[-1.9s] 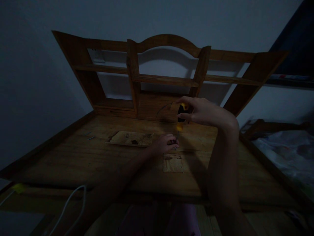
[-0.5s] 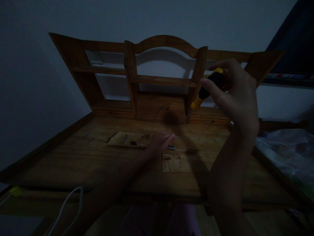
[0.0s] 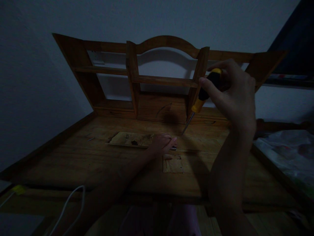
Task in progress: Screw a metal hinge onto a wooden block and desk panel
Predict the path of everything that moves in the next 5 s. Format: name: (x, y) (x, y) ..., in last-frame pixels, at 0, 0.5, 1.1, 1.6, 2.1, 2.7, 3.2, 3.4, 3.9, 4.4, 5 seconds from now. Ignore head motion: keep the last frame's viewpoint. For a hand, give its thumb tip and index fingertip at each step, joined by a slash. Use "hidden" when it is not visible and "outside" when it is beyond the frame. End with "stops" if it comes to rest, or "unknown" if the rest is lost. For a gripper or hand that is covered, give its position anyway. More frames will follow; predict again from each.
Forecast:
yellow and black screwdriver: (198, 105) (199, 104) (198, 104) (197, 105) (196, 106) (193, 107) (192, 108) (192, 108) (193, 108) (192, 108) (200, 94)
left hand: (176, 139)/(178, 146) (175, 137)/(174, 142) (175, 137)/(176, 140) (175, 138)/(174, 142) (175, 138)/(175, 141) (174, 137)/(173, 141) (174, 137)/(173, 141) (173, 137)/(173, 141) (173, 137)/(173, 141) (173, 137)/(173, 141) (170, 133)/(171, 135)
right hand: (202, 82)/(208, 71) (205, 80)/(209, 69) (205, 79)/(207, 69) (202, 80)/(206, 69) (199, 81)/(204, 72) (193, 83)/(199, 74) (192, 83)/(198, 76) (192, 83)/(197, 76) (192, 83)/(198, 76) (192, 84)/(197, 77) (216, 70)/(222, 75)

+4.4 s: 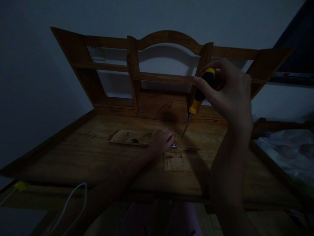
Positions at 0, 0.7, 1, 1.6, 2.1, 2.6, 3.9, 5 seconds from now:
yellow and black screwdriver: (196, 106) (204, 91) (223, 135) (229, 168) (226, 165) stops
small square wooden block: (174, 162) (174, 162) (174, 162) (174, 163) (166, 163) (165, 169) (179, 161) (180, 162)
left hand: (175, 136)/(174, 139) (171, 131)/(173, 133) (168, 128)/(171, 130) (168, 179)/(170, 159) (163, 173)/(163, 159) (163, 182)/(158, 170) (164, 157)/(165, 148) (167, 160)/(168, 150)
right hand: (196, 80)/(202, 73) (222, 66)/(227, 72) (249, 136)/(246, 137) (249, 168)/(253, 173) (240, 167)/(243, 166) (202, 173)/(197, 177) (184, 154)/(185, 158) (187, 156)/(185, 160)

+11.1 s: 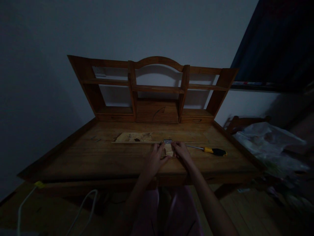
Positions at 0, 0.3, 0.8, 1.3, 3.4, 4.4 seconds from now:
left hand: (169, 156)/(165, 142) (168, 156)/(165, 143) (168, 156)/(166, 143) (169, 156)/(166, 144) (120, 123)/(121, 123) (165, 138)/(166, 139)

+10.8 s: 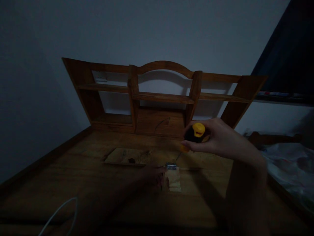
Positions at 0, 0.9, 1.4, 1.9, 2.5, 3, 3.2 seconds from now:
yellow and black screwdriver: (190, 140) (176, 144) (173, 145) (178, 141) (174, 141) stops
right hand: (184, 145)/(188, 141) (170, 148)/(176, 145) (167, 148)/(175, 147) (171, 143)/(179, 141) (168, 143)/(176, 140) stops

